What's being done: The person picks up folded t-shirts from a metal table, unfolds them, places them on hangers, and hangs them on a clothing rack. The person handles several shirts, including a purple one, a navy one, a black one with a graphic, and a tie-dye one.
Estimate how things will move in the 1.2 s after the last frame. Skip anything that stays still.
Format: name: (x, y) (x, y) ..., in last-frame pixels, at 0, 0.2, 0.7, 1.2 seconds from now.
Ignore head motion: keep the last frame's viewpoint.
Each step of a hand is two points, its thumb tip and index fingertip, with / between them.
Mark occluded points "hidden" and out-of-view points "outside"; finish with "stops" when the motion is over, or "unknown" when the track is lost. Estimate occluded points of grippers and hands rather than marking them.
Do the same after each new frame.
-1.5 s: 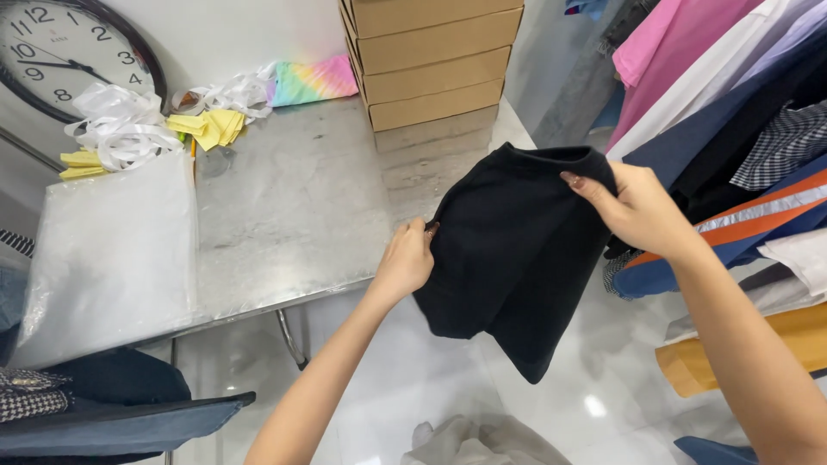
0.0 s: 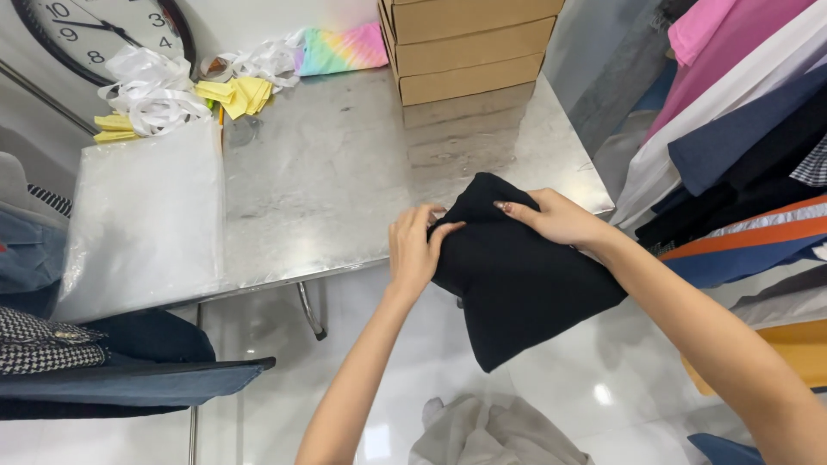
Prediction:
black garment: (519, 271) (507, 259) (470, 255) (452, 279)
left hand: (456, 224)/(444, 214) (467, 252)/(469, 271) (475, 251)/(450, 233) (452, 277)/(424, 265)
right hand: (501, 204)/(507, 223) (504, 193)/(499, 217) (478, 218)/(507, 181) (493, 241)/(485, 254)

